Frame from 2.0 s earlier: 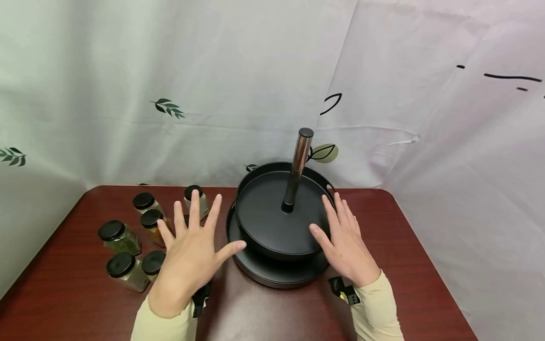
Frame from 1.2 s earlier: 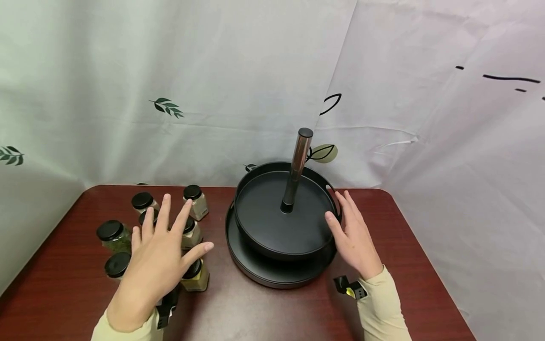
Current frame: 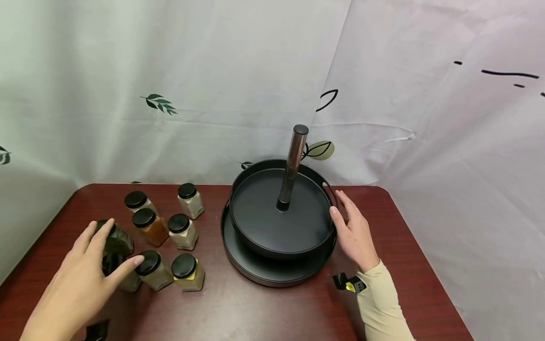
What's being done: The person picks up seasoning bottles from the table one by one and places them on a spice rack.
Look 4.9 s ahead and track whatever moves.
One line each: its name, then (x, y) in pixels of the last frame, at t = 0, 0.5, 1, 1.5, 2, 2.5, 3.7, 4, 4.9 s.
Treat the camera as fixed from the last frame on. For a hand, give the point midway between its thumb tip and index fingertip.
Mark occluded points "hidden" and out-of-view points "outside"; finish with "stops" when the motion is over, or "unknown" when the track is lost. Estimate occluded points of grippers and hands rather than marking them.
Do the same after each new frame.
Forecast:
glass jar of gray-beige spice with black lid: (122, 272) (122, 272) (122, 272) (120, 268) (120, 268) (120, 268) (109, 254) (112, 247) (121, 232)
left hand: (115, 237) (107, 257) (111, 271) (110, 272) (111, 274) (114, 272) (100, 257) (102, 252) (111, 240)

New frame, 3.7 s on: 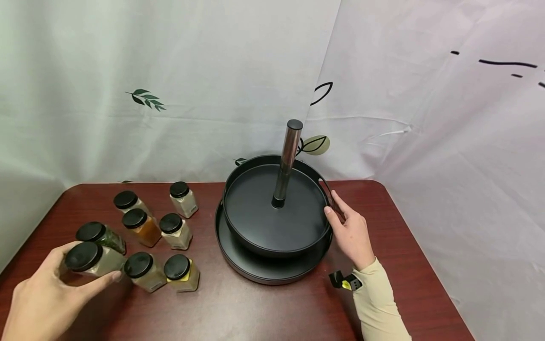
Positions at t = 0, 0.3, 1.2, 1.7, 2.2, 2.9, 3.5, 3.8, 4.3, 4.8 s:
glass jar of gray-beige spice with black lid: (95, 260) (98, 254) (105, 239) (113, 231) (124, 218) (154, 201) (172, 191) (181, 186) (199, 180) (214, 175)
left hand: (89, 261) (91, 256) (99, 243) (109, 235) (119, 222) (154, 207) (170, 196) (179, 191) (197, 185) (211, 177)

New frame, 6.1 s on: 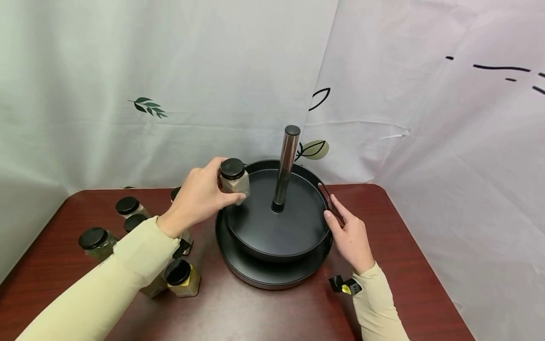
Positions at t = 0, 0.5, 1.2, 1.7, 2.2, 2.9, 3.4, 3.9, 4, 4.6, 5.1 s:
left hand: (232, 181) (233, 180) (234, 185) (234, 183) (232, 182) (199, 177) (167, 193) (147, 233) (146, 242) (138, 274) (141, 279)

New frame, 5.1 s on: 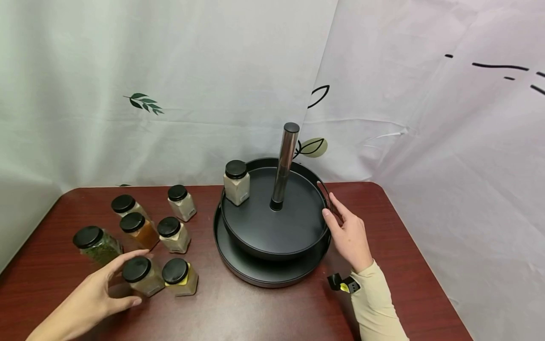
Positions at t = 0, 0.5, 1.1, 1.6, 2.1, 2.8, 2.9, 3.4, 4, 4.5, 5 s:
glass jar of olive-tan spice with black lid: (143, 277) (143, 277) (147, 274) (147, 275) (144, 272) (144, 258) (144, 256) (158, 244) (175, 228) (185, 215) (205, 204)
left hand: (137, 279) (139, 276) (141, 277) (141, 276) (138, 274) (134, 261) (134, 259) (141, 249) (156, 234) (170, 222) (192, 211)

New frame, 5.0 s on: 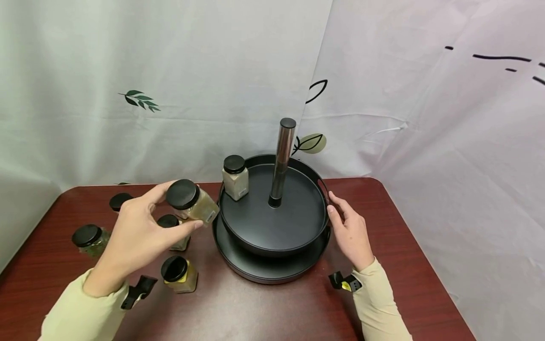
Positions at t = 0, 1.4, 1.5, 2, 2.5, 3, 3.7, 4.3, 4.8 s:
glass jar of olive-tan spice with black lid: (192, 203) (228, 199) (229, 199) (233, 203) stops
left hand: (189, 209) (225, 202) (227, 203) (231, 205) (233, 207) (233, 209) (232, 207) (213, 200) (194, 209)

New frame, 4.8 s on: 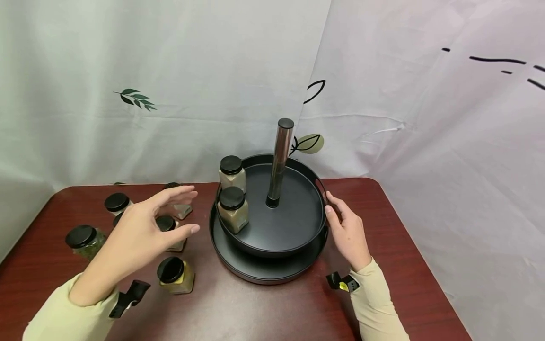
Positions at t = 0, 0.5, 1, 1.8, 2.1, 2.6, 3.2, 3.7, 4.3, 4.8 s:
left hand: (191, 209) (173, 231) (169, 263) (170, 277) (168, 277) (165, 277) (169, 282) (171, 285) (172, 284) (171, 276)

